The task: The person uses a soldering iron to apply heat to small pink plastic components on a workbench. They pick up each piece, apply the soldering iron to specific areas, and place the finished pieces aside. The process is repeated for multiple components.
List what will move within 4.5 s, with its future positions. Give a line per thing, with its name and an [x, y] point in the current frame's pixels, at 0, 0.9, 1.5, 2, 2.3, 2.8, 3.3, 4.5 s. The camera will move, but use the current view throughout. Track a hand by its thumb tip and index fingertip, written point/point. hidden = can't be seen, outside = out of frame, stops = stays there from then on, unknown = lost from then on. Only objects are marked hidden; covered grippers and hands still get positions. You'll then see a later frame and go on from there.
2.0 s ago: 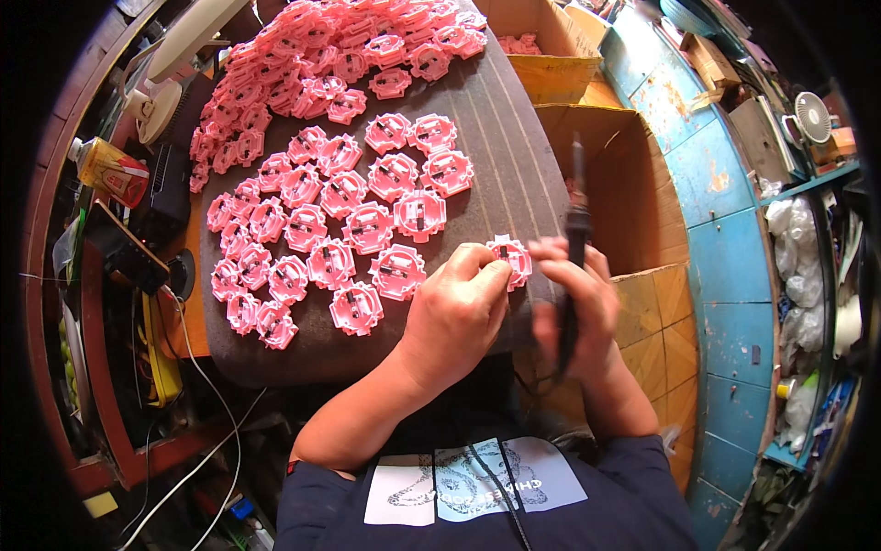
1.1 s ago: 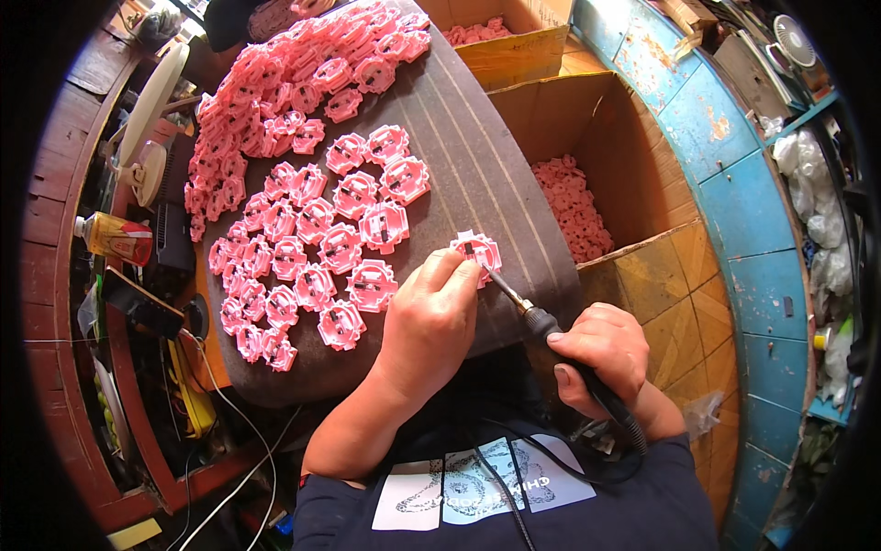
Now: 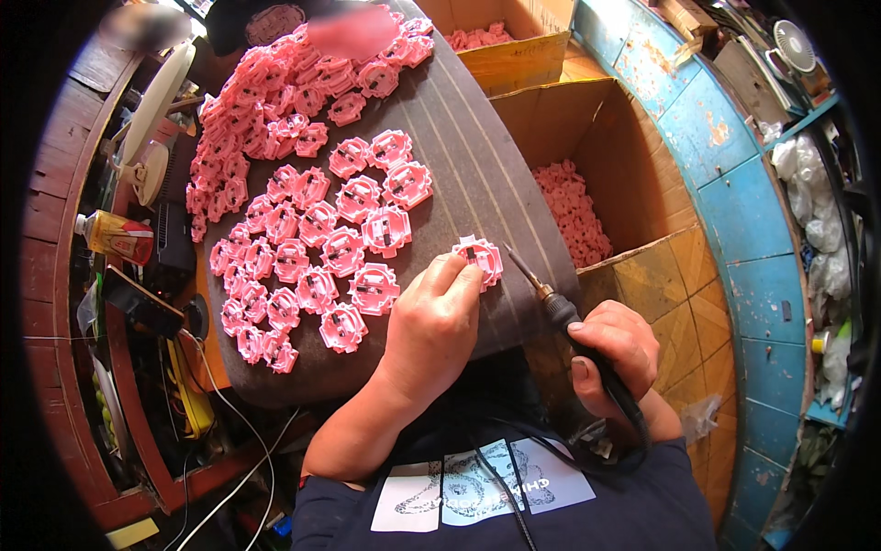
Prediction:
black soldering iron: [564, 315] [603, 272] [535, 208] [525, 208] [528, 207] [525, 208] [525, 211] [499, 267]
pink plastic component: [478, 260] [482, 262] [475, 261] [476, 260] [476, 261] [475, 261] [474, 260] [480, 220]
pink plastic component: [374, 288] [374, 288] [374, 288] [374, 288] [374, 288] [374, 288] [374, 288] [441, 286]
left hand: [473, 284]/[478, 270] [477, 290]/[486, 273] [472, 288]/[484, 268] [473, 288]/[483, 270] [475, 287]/[483, 270] [475, 287]/[485, 268] [474, 286]/[479, 267] [451, 323]/[457, 299]
right hand: [562, 357]/[573, 328] [577, 311]/[579, 291] [485, 300]/[502, 242] [484, 293]/[490, 238] [482, 293]/[491, 241] [481, 289]/[491, 241] [480, 287]/[493, 243] [475, 325]/[459, 313]

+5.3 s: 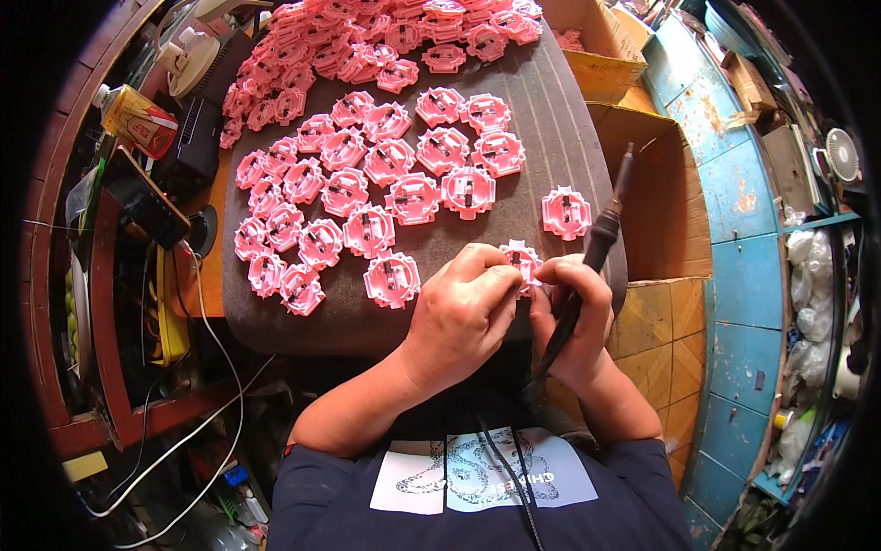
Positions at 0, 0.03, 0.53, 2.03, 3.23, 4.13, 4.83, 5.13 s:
black soldering iron: [602, 238] [606, 244] [578, 267] [577, 354] [592, 257] [565, 238] [605, 242] [572, 243]
pink plastic component: [518, 266] [518, 266] [516, 266] [512, 269] [513, 270] [513, 269] [555, 212] [555, 212]
pink plastic component: [468, 191] [468, 191] [468, 191] [468, 191] [468, 191] [468, 191] [490, 251] [504, 278]
left hand: [512, 292]/[520, 276] [512, 292]/[520, 276] [511, 292]/[518, 277] [502, 296]/[516, 282] [502, 305]/[515, 286] [505, 300]/[515, 276] [468, 285]/[484, 266] [468, 310]/[491, 289]
right hand: [532, 289]/[557, 267] [533, 292]/[557, 273] [517, 309]/[537, 295] [571, 388]/[579, 366] [516, 312]/[557, 273] [514, 300]/[534, 251] [543, 291]/[571, 252] [528, 296]/[538, 260]

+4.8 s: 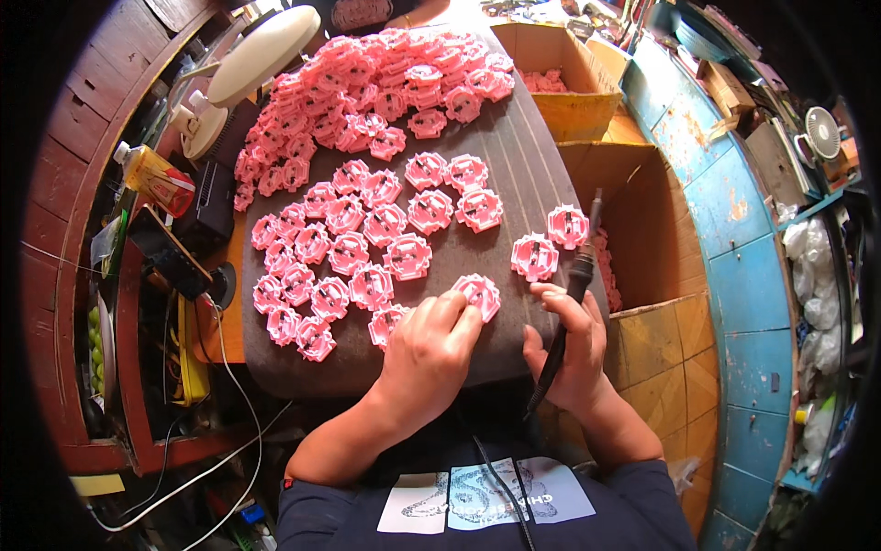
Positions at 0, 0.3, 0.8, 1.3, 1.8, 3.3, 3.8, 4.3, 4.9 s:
black soldering iron: [580, 277] [550, 282] [551, 287] [552, 286] [547, 309] [550, 377] [572, 304] [540, 280] [537, 278]
pink plastic component: [476, 296] [490, 319] [498, 309] stops
left hand: [462, 328]/[474, 310] [463, 350]/[480, 330] [479, 344]/[492, 322] [497, 338]/[505, 322] stops
right hand: [529, 327]/[546, 290] [517, 333]/[518, 300] [515, 342]/[517, 310] [515, 334]/[520, 307] [506, 354]/[513, 331] [551, 404]/[557, 383] [542, 346]/[544, 320] [501, 343]/[510, 298] [499, 339]/[507, 294]

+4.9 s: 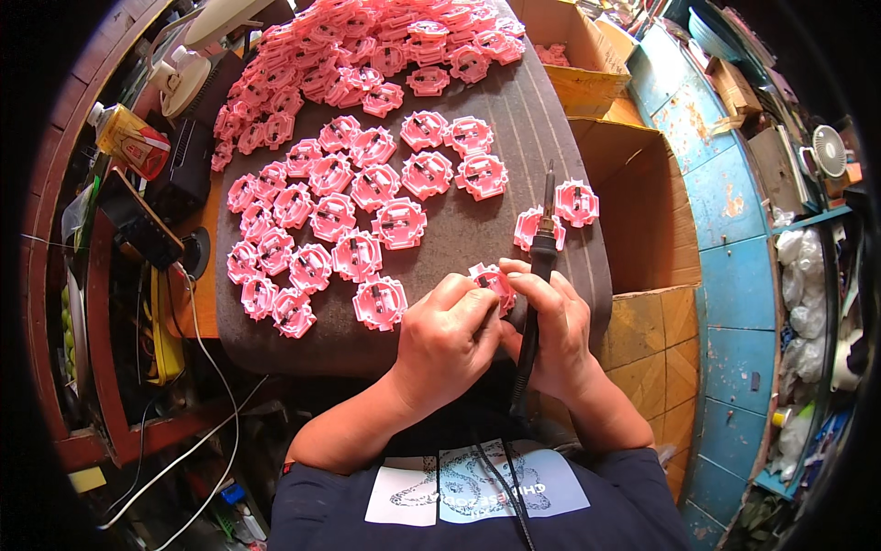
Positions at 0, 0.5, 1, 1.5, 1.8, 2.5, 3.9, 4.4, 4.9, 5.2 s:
black soldering iron: [542, 256] [555, 239] [521, 289] [527, 273] [524, 270] [545, 292] [527, 375] [525, 377] [566, 321] [556, 306]
pink plastic component: [491, 289] [503, 272] [517, 250] stops
pink plastic component: [380, 302] [383, 301] [450, 297] [458, 298] stops
left hand: [495, 313]/[497, 301] [395, 333]/[387, 310] [457, 332]/[457, 313] [463, 330]/[467, 307] [468, 327]/[471, 305] [466, 323]/[465, 309] [457, 321]/[465, 310] unknown
right hand: [496, 320]/[510, 272] [514, 296]/[525, 253] [476, 335]/[483, 316] [483, 326]/[490, 305] [476, 325]/[491, 303] [481, 331]/[502, 318] [526, 401]/[525, 384] [527, 402]/[524, 387] [543, 362]/[556, 340] [517, 345]/[524, 326]

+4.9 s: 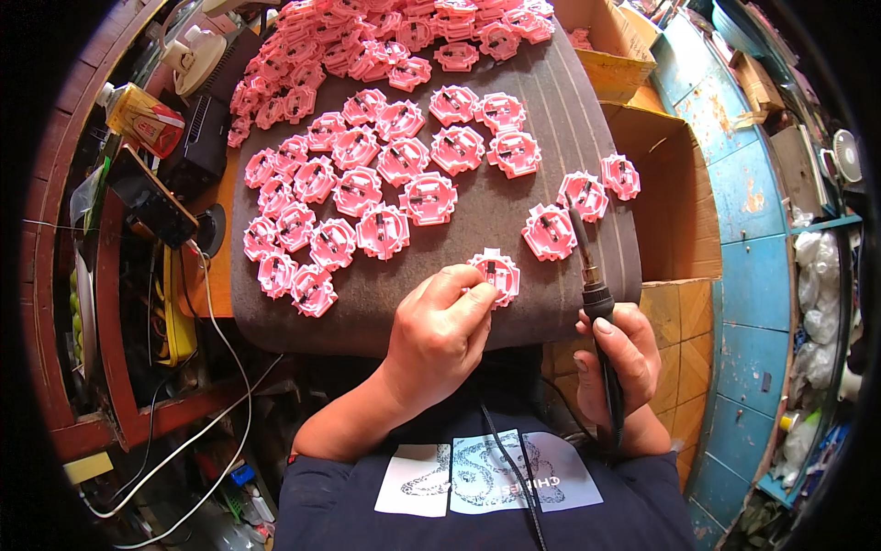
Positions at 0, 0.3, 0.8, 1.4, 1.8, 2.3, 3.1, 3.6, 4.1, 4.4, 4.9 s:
black soldering iron: [599, 306] [588, 290] [550, 247] [545, 245] [550, 236] [593, 237] [555, 235] [562, 231] [559, 244] [576, 241] [550, 261]
pink plastic component: [494, 277] [493, 278] [493, 277] [493, 276] [496, 270] [556, 221] stops
pink plastic component: [428, 198] [428, 198] [428, 198] [428, 198] [430, 197] [481, 268] [503, 255] stops
left hand: [487, 304]/[494, 291] [488, 304]/[495, 291] [491, 303]/[496, 288] [489, 304]/[496, 287] [426, 233]/[425, 212] [465, 314]/[475, 291] [484, 295]/[494, 273] [503, 289]/[508, 273] [498, 287]/[510, 267] stops
right hand: [573, 348]/[589, 325] [546, 329]/[557, 309] [495, 311]/[518, 265] [494, 309]/[515, 261] [505, 294]/[518, 250] [540, 287]/[560, 251] [516, 292]/[523, 258] [522, 283]/[533, 246] [515, 287]/[525, 265] [524, 284]/[539, 263] [510, 304]/[513, 278]

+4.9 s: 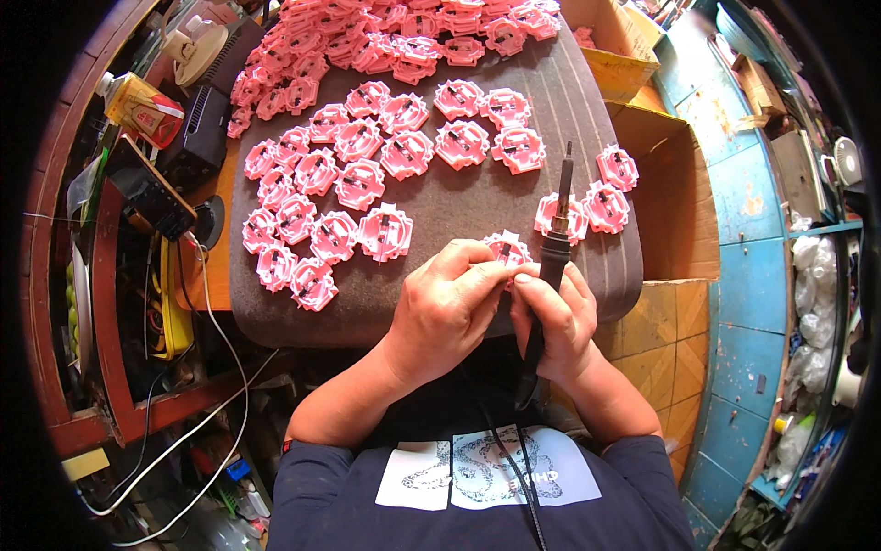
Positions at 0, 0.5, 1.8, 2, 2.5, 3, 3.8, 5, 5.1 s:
black soldering iron: [553, 258] [587, 289] [561, 346] [558, 346] [560, 346] [570, 341] [570, 234] [572, 199] [610, 180]
pink plastic component: [507, 258] [504, 259] [504, 257] [504, 258] [504, 258] [504, 258] [503, 259] [537, 237] [568, 211]
right hand: [512, 301]/[517, 274] [544, 358]/[572, 301] [568, 374]/[575, 352] [565, 375]/[571, 351] [563, 376]/[569, 351] [571, 375]/[582, 348] [510, 304]/[532, 258] [536, 260]/[544, 215] [572, 231]/[583, 185]

